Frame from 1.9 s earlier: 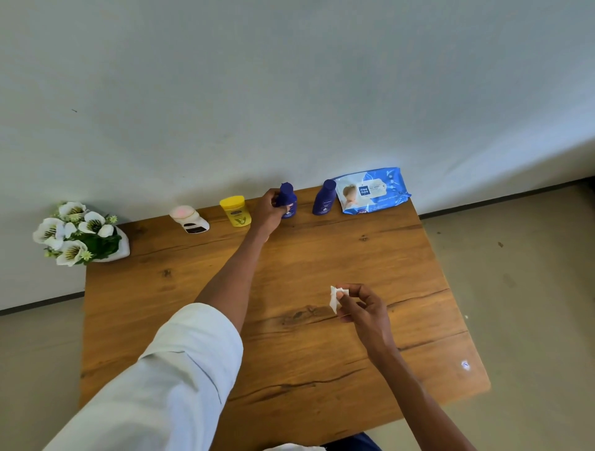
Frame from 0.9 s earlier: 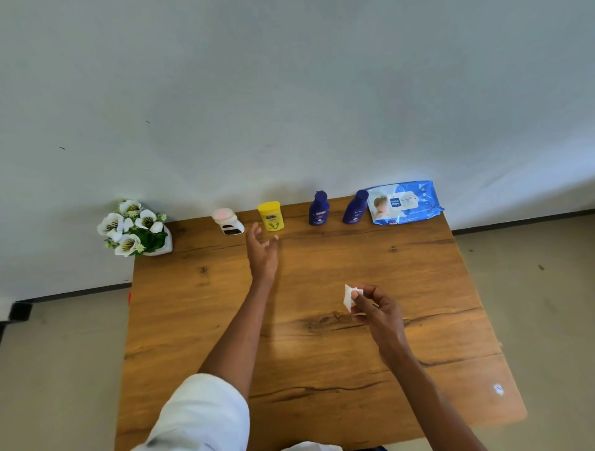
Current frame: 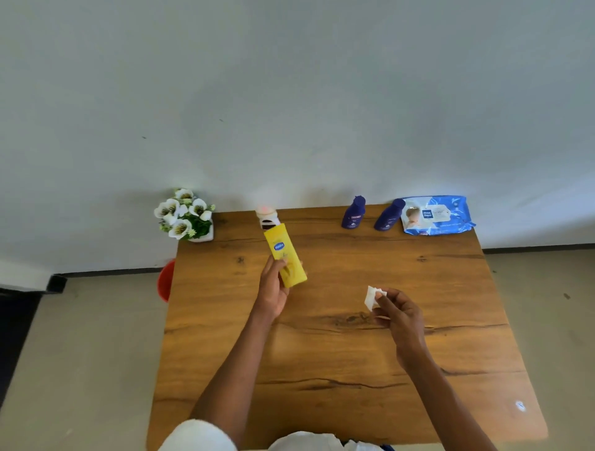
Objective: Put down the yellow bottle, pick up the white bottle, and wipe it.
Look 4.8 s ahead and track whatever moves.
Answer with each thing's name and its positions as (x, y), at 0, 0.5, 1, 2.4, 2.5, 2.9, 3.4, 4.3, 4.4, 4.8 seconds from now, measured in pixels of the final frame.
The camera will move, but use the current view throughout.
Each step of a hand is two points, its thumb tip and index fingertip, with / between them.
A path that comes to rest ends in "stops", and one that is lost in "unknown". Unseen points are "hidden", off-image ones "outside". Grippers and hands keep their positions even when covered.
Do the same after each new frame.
yellow lotion bottle: (285, 255) (245, 312) (223, 340) (225, 332) (224, 334) (221, 327) (212, 329) (217, 337) (217, 340) (223, 333)
folded white wet wipe: (373, 298) (314, 306) (242, 312) (227, 299) (221, 299) (236, 296) (265, 281) (236, 294) (234, 295) (236, 305)
left hand: (287, 263)/(288, 252) (229, 307)/(262, 302) (210, 337)/(238, 317) (208, 325)/(242, 326) (208, 325)/(241, 331) (203, 320)/(233, 319) (190, 325)/(228, 318) (211, 356)/(230, 313) (213, 357)/(232, 315) (223, 343)/(229, 309)
right hand: (378, 296)/(376, 295) (319, 304)/(316, 299) (245, 317)/(245, 299) (232, 312)/(231, 299) (225, 314)/(225, 299) (235, 304)/(237, 292) (264, 282)/(266, 274) (244, 302)/(245, 290) (242, 302)/(246, 285) (240, 311)/(239, 296)

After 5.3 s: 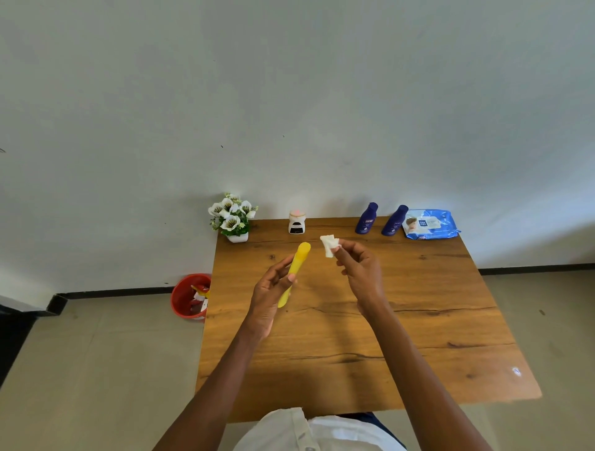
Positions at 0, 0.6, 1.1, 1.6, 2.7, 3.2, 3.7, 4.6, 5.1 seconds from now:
yellow lotion bottle: (294, 272) (299, 280) (295, 279) (299, 280) (293, 271) (287, 265) (274, 260) (280, 276) (288, 275)
folded white wet wipe: (329, 245) (304, 260) (327, 246) (303, 247) (304, 247) (298, 249) (304, 267) (313, 246) (315, 255)
left hand: (295, 276)/(292, 258) (306, 275)/(299, 260) (285, 271)/(309, 271) (297, 270)/(314, 272) (289, 264)/(303, 262) (289, 259)/(284, 252) (274, 257)/(274, 250) (283, 257)/(289, 264) (276, 264)/(290, 261)
right hand: (336, 248)/(336, 241) (312, 264)/(311, 254) (332, 252)/(333, 241) (309, 254)/(308, 245) (309, 250)/(307, 240) (304, 251)/(300, 242) (313, 269)/(304, 265) (320, 252)/(316, 244) (325, 261)/(323, 250)

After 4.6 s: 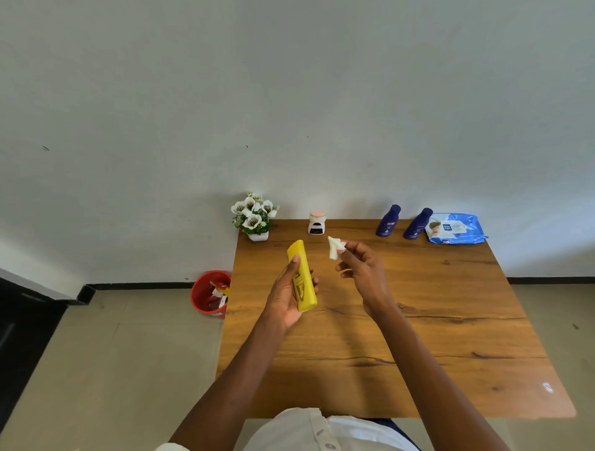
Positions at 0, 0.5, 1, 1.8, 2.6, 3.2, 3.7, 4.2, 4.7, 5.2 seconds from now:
yellow lotion bottle: (302, 275) (309, 275) (310, 274) (316, 271) (314, 269) (316, 267) (319, 271) (314, 268) (318, 272) (317, 262)
folded white wet wipe: (336, 246) (338, 255) (342, 259) (320, 267) (323, 255) (324, 255) (328, 257) (316, 295) (314, 263) (345, 294)
left hand: (306, 257)/(311, 264) (298, 263)/(311, 261) (298, 261)/(312, 259) (307, 261)/(325, 259) (300, 259)/(316, 258) (304, 259)/(319, 258) (307, 261)/(325, 260) (302, 259)/(321, 261) (308, 262)/(325, 261) (303, 253)/(320, 252)
right hand: (343, 253)/(339, 245) (348, 262)/(346, 251) (349, 263)/(347, 252) (328, 272)/(326, 262) (331, 257)/(329, 249) (334, 259)/(332, 251) (335, 260)/(336, 253) (320, 292)/(317, 284) (323, 267)/(319, 258) (352, 294)/(343, 288)

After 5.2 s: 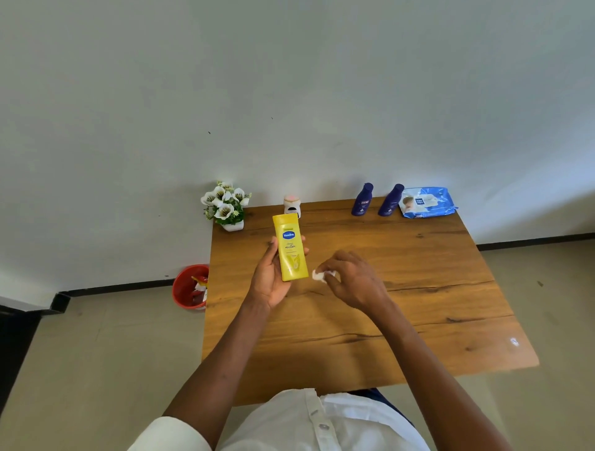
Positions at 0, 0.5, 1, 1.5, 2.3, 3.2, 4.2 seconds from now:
yellow lotion bottle: (290, 246) (326, 233) (336, 210) (328, 204) stops
white bottle with pink cap: (292, 206) (292, 206) (292, 206) (292, 206) (292, 206) (293, 207) (261, 267)
folded white wet wipe: (320, 276) (368, 247) (379, 244) (382, 244) (378, 243) (360, 253) (303, 261)
left hand: (275, 239)/(293, 237) (327, 229)/(329, 227) (338, 212)/(332, 207) (328, 206)/(323, 200) (324, 217)/(316, 208) (302, 209)/(286, 207) (250, 262)/(267, 258)
right hand: (326, 275)/(317, 270) (370, 250)/(368, 246) (382, 246)/(379, 242) (385, 246)/(383, 244) (381, 245)/(378, 242) (363, 255)/(359, 252) (307, 264)/(305, 259)

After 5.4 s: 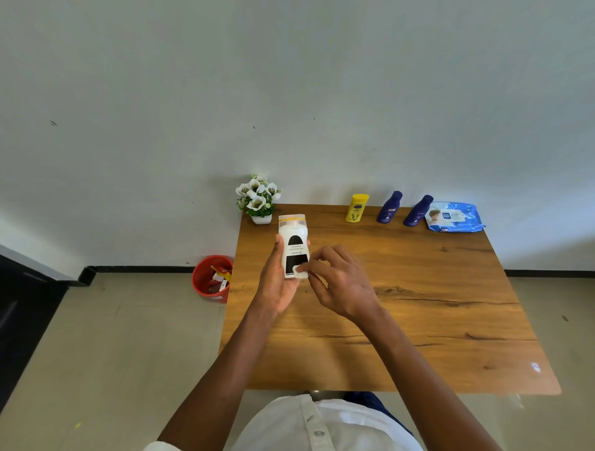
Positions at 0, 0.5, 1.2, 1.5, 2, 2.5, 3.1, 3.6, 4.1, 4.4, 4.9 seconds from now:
white bottle with pink cap: (295, 246) (302, 241) (303, 241) (316, 251) (305, 243) (307, 244) (300, 238) (301, 237) (303, 242) (308, 243) (308, 247)
folded white wet wipe: (301, 272) (302, 261) (296, 273) (314, 234) (301, 263) (325, 229) (317, 258) (328, 230) (318, 217) (308, 228) (319, 228)
left hand: (279, 238)/(297, 236) (290, 235)/(309, 236) (294, 234)/(314, 237) (307, 245)/(321, 240) (292, 237)/(314, 238) (294, 240)/(305, 237) (289, 231)/(298, 230) (302, 233)/(313, 231) (305, 238)/(319, 235) (315, 249)/(314, 226) (315, 260)/(311, 229)
right hand: (311, 273)/(303, 264) (309, 265)/(305, 255) (304, 272)/(299, 267) (323, 235)/(320, 229) (309, 268)/(307, 261) (333, 233)/(331, 223) (322, 259)/(317, 252) (332, 228)/(330, 221) (328, 223)/(325, 214) (318, 230)/(313, 219) (327, 228)/(322, 220)

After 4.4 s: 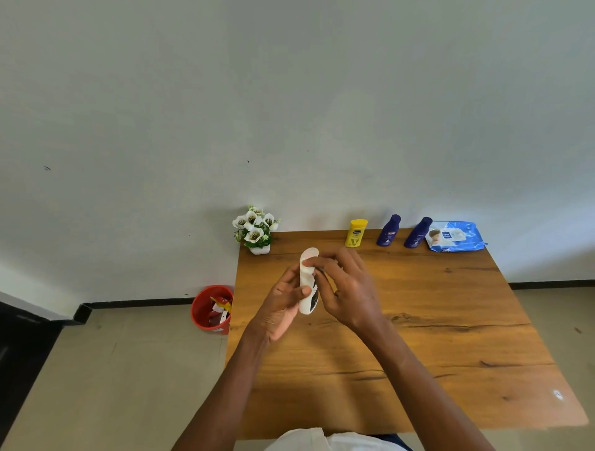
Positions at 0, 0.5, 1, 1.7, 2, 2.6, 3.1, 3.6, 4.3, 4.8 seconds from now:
white bottle with pink cap: (309, 282) (309, 285) (296, 276) (285, 276) (287, 277) (287, 278) (287, 271) (293, 276) (299, 278) (298, 275)
folded white wet wipe: (308, 268) (319, 266) (341, 271) (334, 278) (334, 279) (336, 278) (336, 275) (313, 264) (301, 269) (298, 273)
left hand: (317, 289)/(314, 262) (317, 299)/(311, 265) (288, 269)/(301, 263) (282, 266)/(286, 263) (284, 266)/(287, 264) (291, 272)/(299, 259) (278, 261)/(293, 257) (288, 261)/(300, 257) (288, 263)/(304, 263) (286, 263)/(305, 261)
right hand: (318, 269)/(312, 259) (327, 266)/(321, 258) (346, 269)/(340, 261) (340, 277)/(334, 268) (339, 277)/(334, 270) (342, 277)/(338, 268) (342, 274)/(338, 266) (323, 269)/(319, 257) (309, 274)/(307, 262) (303, 278)/(302, 266)

